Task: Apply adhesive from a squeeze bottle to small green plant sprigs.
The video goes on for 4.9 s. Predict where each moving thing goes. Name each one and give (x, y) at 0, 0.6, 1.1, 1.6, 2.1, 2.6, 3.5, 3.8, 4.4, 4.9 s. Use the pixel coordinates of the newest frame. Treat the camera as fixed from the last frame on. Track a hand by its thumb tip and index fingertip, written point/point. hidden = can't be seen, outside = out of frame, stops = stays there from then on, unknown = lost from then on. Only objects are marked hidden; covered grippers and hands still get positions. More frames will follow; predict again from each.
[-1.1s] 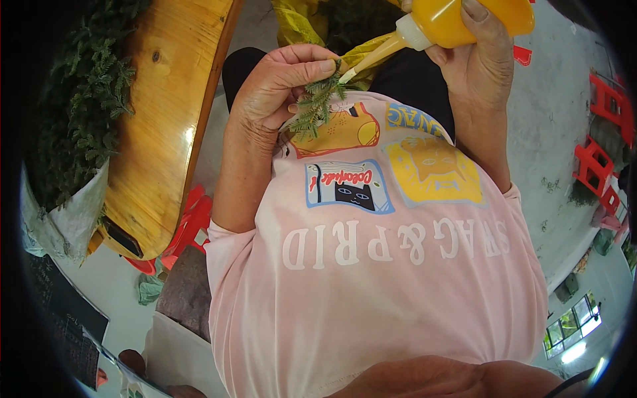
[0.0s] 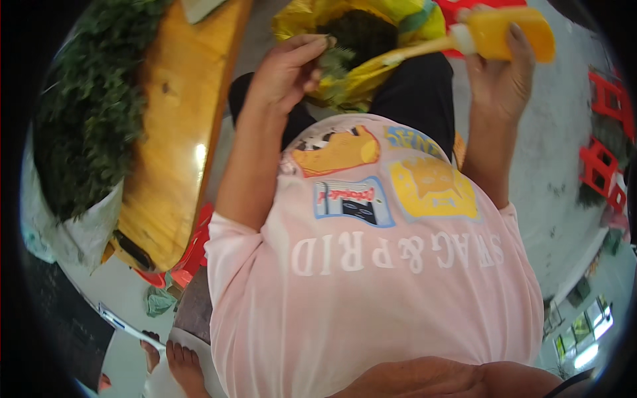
yellow squeeze bottle of adhesive: (498, 36) (483, 34) (479, 36) (484, 34) (507, 38) (475, 19) (476, 25) (484, 29) (492, 33) (495, 35)
small green fir sprig: hidden hidden (133, 131) (165, 118) (275, 77) (306, 70) (317, 71) (318, 74) (322, 75) (326, 78)
left hand: (324, 46)/(332, 44) (130, 130)/(125, 128) (133, 138)/(132, 138) (158, 133)/(154, 123) (263, 100)/(265, 89) (316, 92)/(315, 81) (321, 92)/(321, 81) (322, 94)/(322, 85) (326, 95)/(326, 85) (330, 100)/(330, 89)
right hand: (523, 45)/(501, 20) (496, 22)/(484, 9) (490, 26)/(479, 9) (501, 29)/(480, 6) (552, 53)/outside (507, 27)/outside (503, 30)/outside (509, 33)/(484, 2) (516, 39)/(497, 10) (517, 43)/(497, 16)

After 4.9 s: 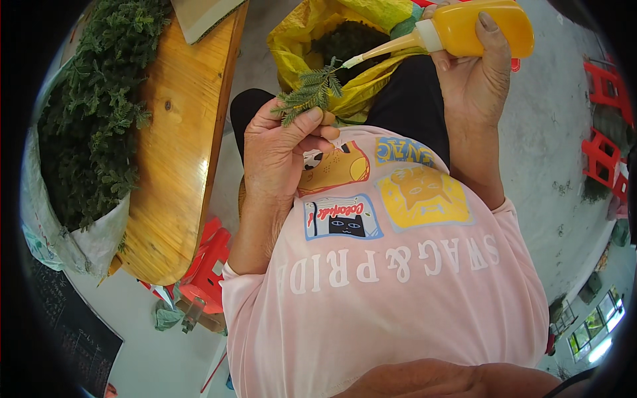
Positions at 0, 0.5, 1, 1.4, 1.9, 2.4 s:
yellow squeeze bottle of adhesive: (472, 29) (481, 28) (487, 35) (476, 31) (478, 29) (495, 26)
small green fir sprig: hidden hidden hidden hidden (139, 127) (264, 105)
left hand: (316, 112)/(316, 102) (317, 99)/(315, 90) (176, 109)/(171, 99) (111, 127)/(104, 114) (135, 144)/(130, 120) (268, 119)/(251, 90)
right hand: (495, 33)/(472, 9) (497, 31)/(479, 9) (498, 28)/(491, 13) (487, 21)/(477, 7) (491, 24)/(476, 7) (542, 45)/outside

